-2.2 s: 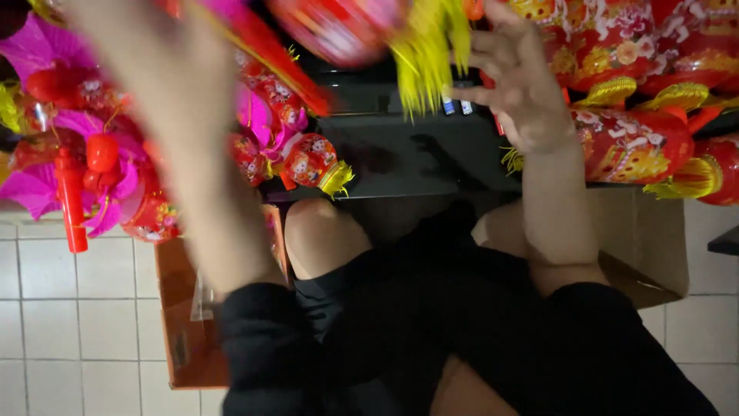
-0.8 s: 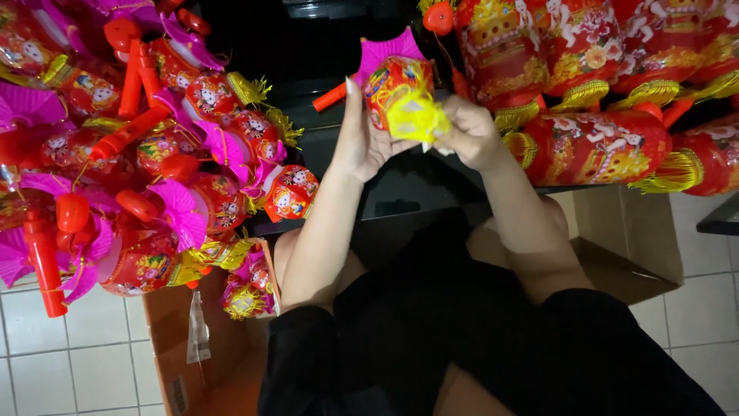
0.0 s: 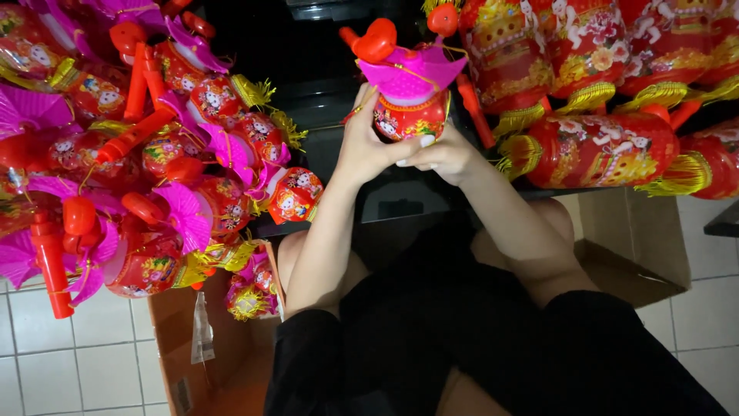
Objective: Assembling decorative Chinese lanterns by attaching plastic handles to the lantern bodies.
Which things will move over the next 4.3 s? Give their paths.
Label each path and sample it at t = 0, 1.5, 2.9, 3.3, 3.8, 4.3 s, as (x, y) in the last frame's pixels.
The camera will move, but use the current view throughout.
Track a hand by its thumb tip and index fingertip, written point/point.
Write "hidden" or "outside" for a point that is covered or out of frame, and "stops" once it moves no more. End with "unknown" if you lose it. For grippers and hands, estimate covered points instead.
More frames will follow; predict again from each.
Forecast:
round red lantern with magenta roof and yellow fringe: (410, 102) (394, 104) (391, 91) (372, 83) (387, 108) (412, 176)
red handle cap with heart ornament: (375, 40) (348, 40) (333, 42) (315, 37) (347, 40) (427, 98)
left hand: (427, 146)/(401, 84) (398, 147)/(379, 87) (412, 128)/(369, 74) (393, 123)/(345, 61) (388, 151)/(364, 75) (373, 208)/(418, 142)
right hand: (400, 160)/(405, 148) (447, 178)/(424, 169) (420, 159)/(401, 149) (426, 158)/(417, 157) (416, 172)/(420, 177) (420, 120)/(437, 76)

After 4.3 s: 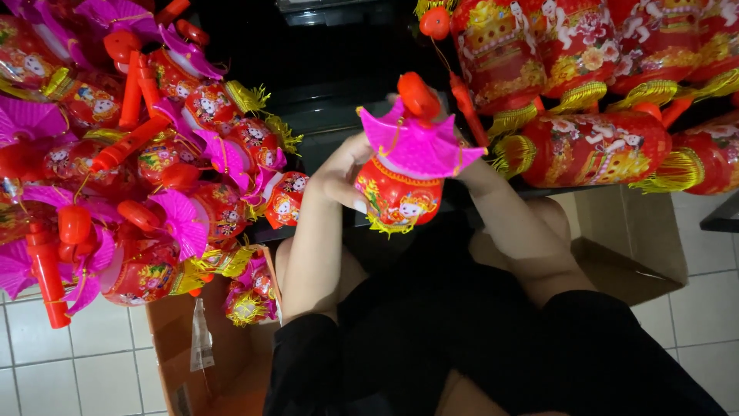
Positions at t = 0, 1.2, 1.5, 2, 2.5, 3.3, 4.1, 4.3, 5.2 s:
round red lantern with magenta roof and yellow fringe: (406, 176) (376, 115) (382, 106) (384, 137) (374, 137) (379, 131) (388, 134) (388, 134) (382, 130)
red plastic handle tube: hidden (453, 131) (454, 127) (458, 115) (445, 126) (444, 129) (451, 126) (442, 132) (447, 129)
red handle cap with heart ornament: (419, 98) (442, 80) (441, 75) (441, 65) (424, 81) (425, 77) stops
left hand: (368, 208)/(411, 141) (383, 141)/(359, 83) (352, 108)/(382, 93) (369, 139)/(389, 108) (359, 124)/(373, 105) (369, 114)/(384, 109) (388, 118)/(376, 104) (391, 119)/(373, 99) (376, 118)/(356, 85)
right hand: (414, 120)/(430, 77) (455, 91)/(427, 102) (460, 83)/(437, 142) (471, 76)/(445, 130) (445, 99)/(427, 112) (440, 100)/(422, 108) (452, 91)/(419, 94) (442, 98)/(419, 106) (444, 98)/(422, 101)

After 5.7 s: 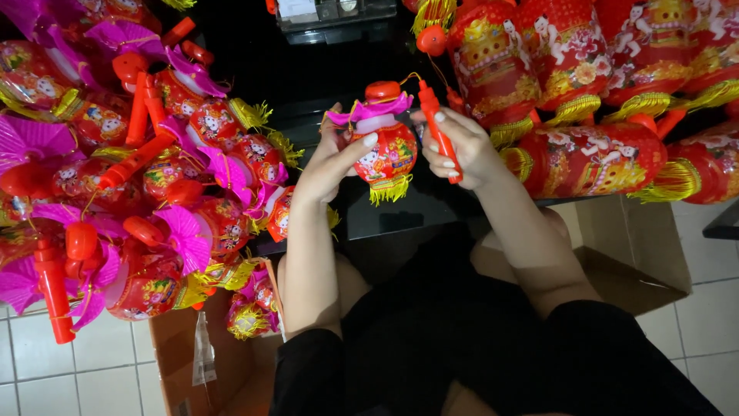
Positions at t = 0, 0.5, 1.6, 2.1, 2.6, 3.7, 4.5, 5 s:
round red lantern with magenta roof and yellow fringe: (383, 147) (380, 143) (385, 145) (388, 136) (402, 156) (386, 156) (399, 163) (392, 146)
red plastic handle tube: (443, 146) (448, 141) (447, 146) (438, 143) (447, 114) (437, 148) (443, 165) (442, 150)
red handle cap with heart ornament: (426, 96) (426, 91) (429, 92) (434, 97) (461, 188) (435, 149) (433, 109) (433, 110)
left hand: (373, 138)/(340, 107) (369, 130)/(350, 108) (376, 128)/(384, 126) (406, 175)/(391, 130) (396, 183)/(404, 192) (395, 198)/(381, 148) (369, 176)/(386, 146) (393, 163)/(390, 129)
right hand: (437, 113)/(422, 118) (446, 107)/(427, 130) (444, 110)/(426, 139) (428, 138)/(422, 121) (448, 177)/(443, 151) (424, 158)/(423, 131) (427, 134)/(406, 119) (417, 140)/(415, 120)

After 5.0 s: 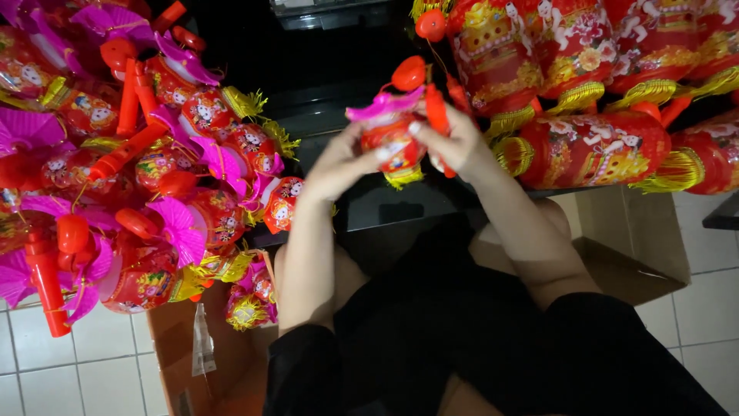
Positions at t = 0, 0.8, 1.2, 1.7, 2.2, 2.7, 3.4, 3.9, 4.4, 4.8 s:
round red lantern with magenta roof and yellow fringe: (390, 135) (406, 122) (391, 132) (377, 114) (375, 114) (378, 122) (355, 136) (352, 148) (324, 142) (324, 142)
red plastic handle tube: (442, 139) (453, 143) (444, 140) (436, 153) (431, 155) (434, 156) (460, 115) (439, 124) (432, 145) (430, 154)
red handle cap with heart ornament: (433, 97) (457, 91) (439, 97) (425, 108) (425, 109) (425, 116) (440, 66) (410, 86) (399, 108) (392, 119)
left hand: (391, 152)/(388, 117) (372, 131)/(384, 110) (432, 153)/(396, 111) (385, 128)/(364, 105) (389, 128)/(364, 105) (395, 136)/(366, 114) (357, 136)/(342, 130) (369, 160)/(332, 141) (429, 161)/(417, 170) (402, 127)/(411, 112)
right hand: (416, 129)/(414, 108) (437, 118)/(424, 111) (409, 132)/(408, 99) (410, 154)/(400, 133) (408, 164)/(403, 149) (408, 161)/(403, 158) (444, 103)/(434, 86) (437, 100)/(427, 115) (419, 130)/(410, 125) (412, 136)/(407, 136)

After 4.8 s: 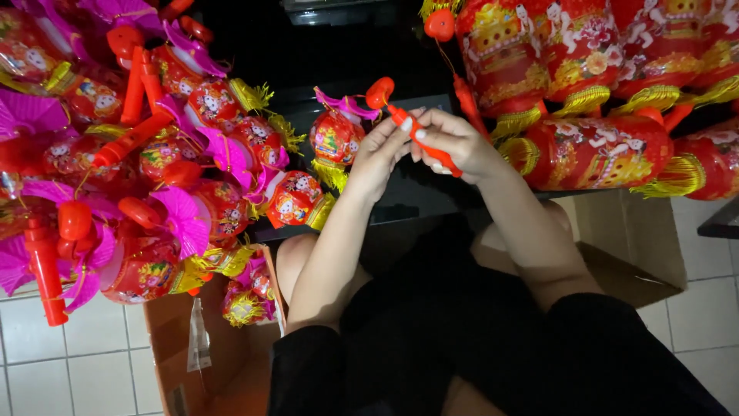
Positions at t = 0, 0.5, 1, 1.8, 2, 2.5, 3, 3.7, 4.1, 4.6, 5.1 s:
red plastic handle tube: (435, 151) (436, 152) (427, 126) (425, 122) stops
red handle cap with heart ornament: (398, 116) (401, 114) (374, 110) (367, 111) stops
left hand: (409, 124)/(417, 109) (411, 127)/(415, 107) (383, 117)/(388, 102) (378, 117)/(382, 102) stops
right hand: (417, 133)/(412, 133) (419, 137)/(414, 136) (420, 133)/(420, 125) (438, 120)/(453, 137) (435, 121)/(448, 120) (444, 112)/(455, 118) (442, 113)/(458, 119) (441, 116)/(452, 117) (435, 121)/(444, 109) (432, 120)/(446, 110) (430, 124)/(445, 111)

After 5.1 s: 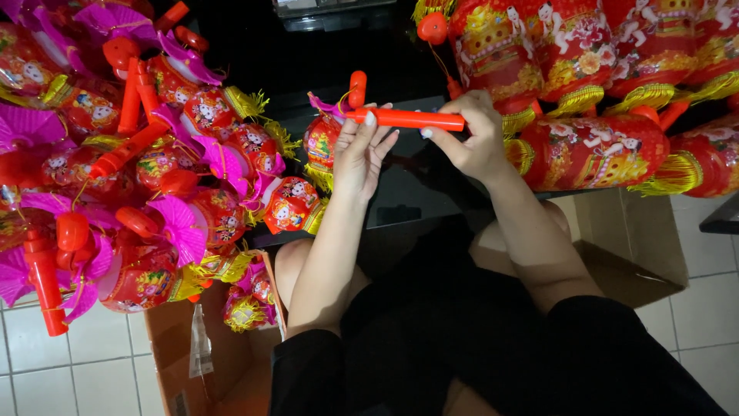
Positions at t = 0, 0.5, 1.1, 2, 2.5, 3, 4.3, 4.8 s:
red plastic handle tube: (420, 120) (397, 119) (396, 137) (404, 139) (406, 142) (420, 152) stops
red handle cap with heart ornament: (359, 114) (357, 129) (364, 132) (373, 132) (375, 133) (388, 138) stops
blue and white battery: (423, 128) (423, 128) (423, 128) (434, 111) (429, 106) (449, 96) hidden hidden
blue and white battery: hidden hidden hidden hidden (433, 108) (451, 93) (439, 109) hidden
left hand: (371, 119)/(374, 105) (383, 120)/(375, 110) (390, 124)/(375, 126) (404, 129)/(388, 134) (402, 128)/(386, 133) (426, 147)/(403, 141) (421, 145)/(398, 144) (423, 145)/(397, 146)
right hand: (424, 127)/(439, 114) (411, 133)/(415, 123) (419, 127)/(431, 96) (422, 121)/(435, 105) (415, 105)/(414, 97) (437, 96)/(443, 85) (433, 98)/(445, 78) (436, 94)/(438, 96)

